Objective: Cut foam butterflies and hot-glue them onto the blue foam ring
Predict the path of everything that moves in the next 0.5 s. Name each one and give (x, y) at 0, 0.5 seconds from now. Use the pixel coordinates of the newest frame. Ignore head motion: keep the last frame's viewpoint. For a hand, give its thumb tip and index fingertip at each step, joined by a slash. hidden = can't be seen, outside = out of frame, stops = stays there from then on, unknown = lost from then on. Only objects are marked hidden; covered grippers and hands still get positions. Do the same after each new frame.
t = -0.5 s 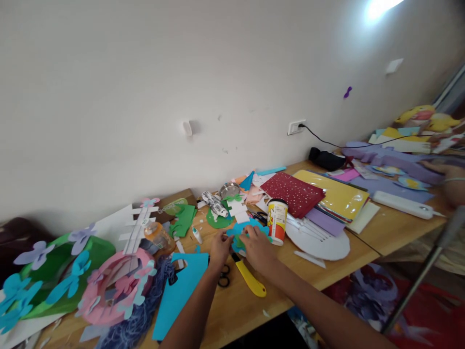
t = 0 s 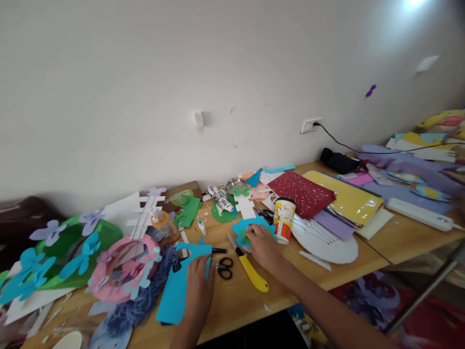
blue foam sheet with butterfly cutout: (182, 282) (188, 304)
left hand: (213, 265)/(211, 256) outside/(185, 337)
right hand: (254, 241)/(247, 239) (234, 289)/(225, 282)

